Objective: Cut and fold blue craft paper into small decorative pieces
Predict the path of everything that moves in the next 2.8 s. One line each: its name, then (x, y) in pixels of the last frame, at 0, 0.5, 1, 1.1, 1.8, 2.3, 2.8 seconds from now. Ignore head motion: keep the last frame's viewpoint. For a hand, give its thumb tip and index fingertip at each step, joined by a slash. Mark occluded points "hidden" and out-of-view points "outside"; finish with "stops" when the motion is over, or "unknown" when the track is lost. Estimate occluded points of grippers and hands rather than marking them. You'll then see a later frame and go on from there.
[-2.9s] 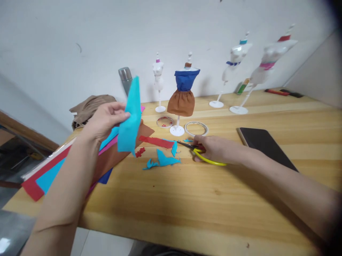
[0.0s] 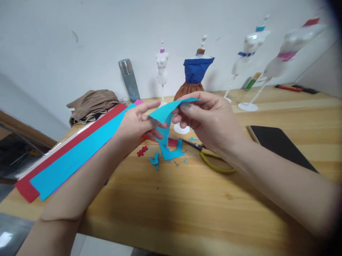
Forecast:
small light-blue craft paper piece: (167, 114) (164, 121) (165, 135) (162, 135) (159, 134) (160, 130) (169, 139)
right hand: (174, 105)/(181, 104) (169, 111)/(169, 111) (165, 122)/(165, 107) (164, 122)/(163, 108) (165, 118)/(166, 108) (165, 121)/(165, 117) (164, 117)/(170, 119)

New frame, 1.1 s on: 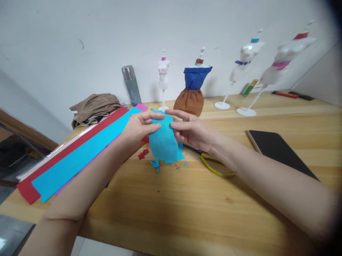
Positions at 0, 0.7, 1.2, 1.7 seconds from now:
small light-blue craft paper piece: (164, 138) (160, 137) (161, 133) (170, 142)
left hand: (166, 124)/(163, 117) (161, 123)/(160, 115) (161, 123)/(161, 120) (174, 123)/(169, 132)
right hand: (166, 126)/(164, 112) (167, 122)/(167, 113) (167, 124)/(166, 121) (166, 121)/(172, 123)

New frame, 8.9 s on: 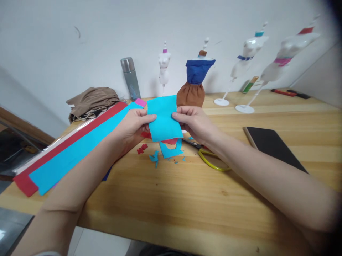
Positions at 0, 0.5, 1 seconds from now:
small light-blue craft paper piece: (164, 119) (155, 116) (156, 114)
right hand: (165, 116)/(177, 119) (164, 127)/(165, 112) (163, 121)/(167, 117)

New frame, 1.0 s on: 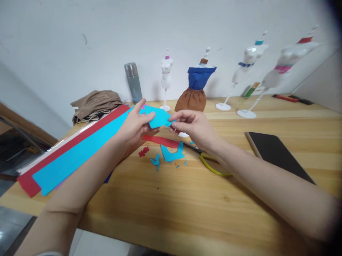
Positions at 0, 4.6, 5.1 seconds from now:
small light-blue craft paper piece: (158, 118) (163, 120) (166, 130)
left hand: (157, 112)/(150, 101) (165, 118)/(168, 118) (168, 119)/(162, 123)
right hand: (165, 125)/(170, 121) (163, 130)/(170, 130) (166, 122)/(174, 126)

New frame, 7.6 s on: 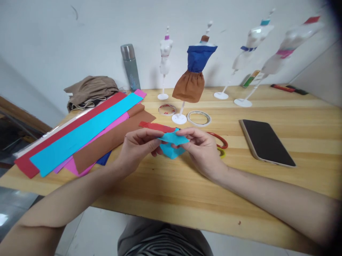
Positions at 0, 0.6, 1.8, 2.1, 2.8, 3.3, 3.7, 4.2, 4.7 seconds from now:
left hand: (165, 141)/(164, 137) (165, 139)/(159, 143) (163, 135)/(160, 136) (166, 137)/(158, 139) (166, 138)/(155, 140) (164, 141)/(155, 139) (162, 140)/(160, 134) (161, 139)/(161, 137) (161, 139)/(159, 137)
right hand: (176, 138)/(177, 135) (176, 145)/(176, 146) (175, 136)/(178, 138) (174, 138)/(178, 139) (173, 137)/(179, 139) (171, 138)/(181, 137) (171, 139)/(178, 136) (175, 136)/(173, 136) (170, 136)/(177, 138)

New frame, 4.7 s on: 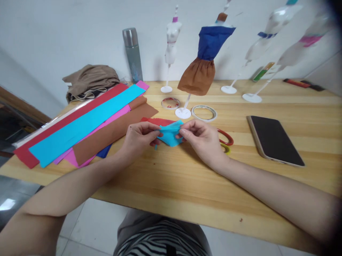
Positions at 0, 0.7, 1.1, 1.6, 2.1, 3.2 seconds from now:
right hand: (174, 130)/(181, 132) (176, 132)/(183, 133) (175, 132)/(181, 132) (177, 132)/(176, 131) (177, 132)/(174, 130) (177, 133)/(178, 133)

